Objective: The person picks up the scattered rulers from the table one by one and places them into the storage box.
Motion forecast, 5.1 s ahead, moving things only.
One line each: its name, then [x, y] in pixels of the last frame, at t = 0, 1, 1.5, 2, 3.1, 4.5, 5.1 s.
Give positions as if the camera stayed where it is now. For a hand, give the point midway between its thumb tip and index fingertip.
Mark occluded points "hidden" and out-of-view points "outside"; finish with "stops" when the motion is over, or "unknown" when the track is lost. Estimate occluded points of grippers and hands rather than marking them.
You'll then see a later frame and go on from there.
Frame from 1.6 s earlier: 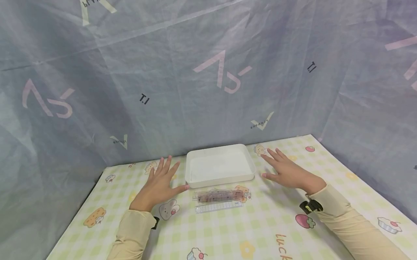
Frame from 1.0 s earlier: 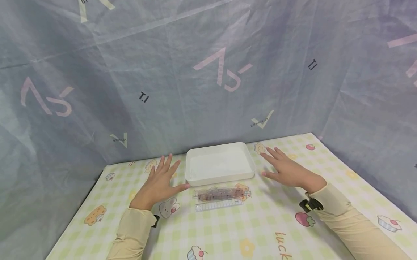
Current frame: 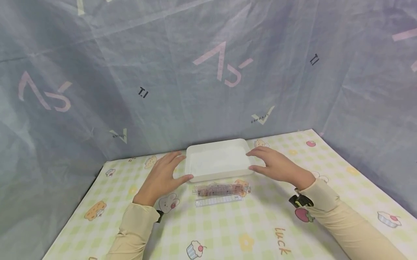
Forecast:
long clear wavy-edged ruler: [222, 187] [222, 187] [222, 188] [221, 188] [221, 186] [220, 177] [219, 168]
left hand: [189, 167] [200, 186] [200, 191] [199, 192] [199, 192] [196, 183] [196, 174]
right hand: [248, 161] [241, 180] [244, 186] [247, 189] [247, 190] [245, 175] [245, 165]

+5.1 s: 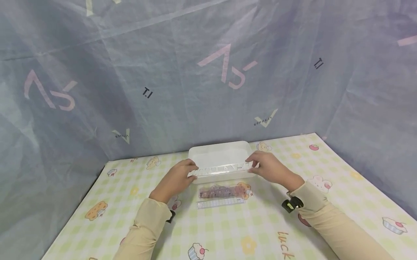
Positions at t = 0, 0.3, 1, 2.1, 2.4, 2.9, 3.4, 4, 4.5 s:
left hand: [198, 175] [200, 171] [200, 174] [200, 173] [202, 172] [205, 175] [208, 178] [211, 184] [211, 189]
right hand: [248, 167] [247, 164] [244, 167] [241, 168] [241, 166] [239, 168] [239, 171] [238, 180] [240, 185]

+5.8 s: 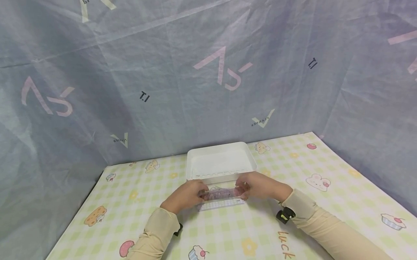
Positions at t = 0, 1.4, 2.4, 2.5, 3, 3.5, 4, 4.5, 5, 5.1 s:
short clear ruler: [223, 191] [223, 189] [223, 183] [223, 180] [221, 176] [219, 168] [221, 160] [222, 169] [222, 173] [222, 173]
left hand: [207, 198] [210, 198] [207, 186] [207, 185] [203, 180] [200, 171] [204, 166] [207, 174] stops
right hand: [240, 194] [245, 195] [240, 186] [240, 183] [239, 176] [236, 168] [237, 161] [239, 167] stops

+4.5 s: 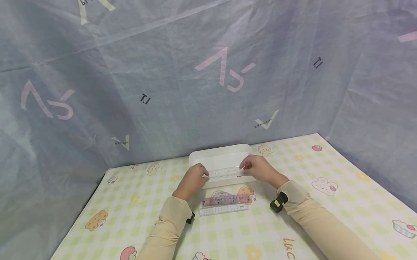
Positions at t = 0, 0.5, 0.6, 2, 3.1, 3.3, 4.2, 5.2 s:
left hand: [209, 178] [208, 177] [209, 177] [213, 171] [217, 197] [216, 197] [215, 203] [210, 208]
right hand: [242, 170] [241, 171] [241, 171] [237, 167] [241, 187] [242, 187] [244, 197] [248, 203]

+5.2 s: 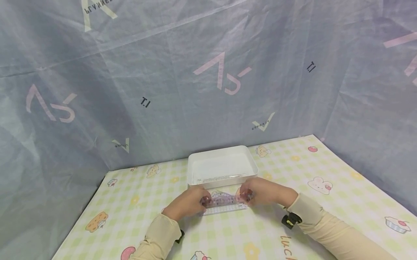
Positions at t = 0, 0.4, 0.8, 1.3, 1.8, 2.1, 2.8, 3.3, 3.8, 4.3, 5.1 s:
pink patterned ruler: [225, 201] [225, 202] [225, 202] [226, 202] [225, 202] [225, 201] [228, 207] [229, 209] [228, 209] [228, 206] [228, 203]

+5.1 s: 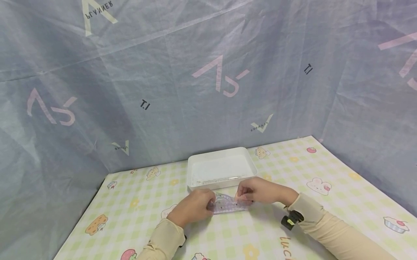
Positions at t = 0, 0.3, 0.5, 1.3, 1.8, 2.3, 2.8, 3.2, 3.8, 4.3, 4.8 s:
pink patterned ruler: [227, 204] [225, 200] [224, 197] [222, 176] [220, 173] [219, 178] stops
left hand: [213, 209] [209, 202] [208, 198] [207, 180] [206, 177] [205, 180] [205, 181] [205, 195] [205, 208] [204, 213] [205, 209]
right hand: [240, 200] [241, 199] [240, 196] [238, 175] [237, 172] [237, 173] [237, 175] [242, 186] [245, 203] [246, 207] [247, 206]

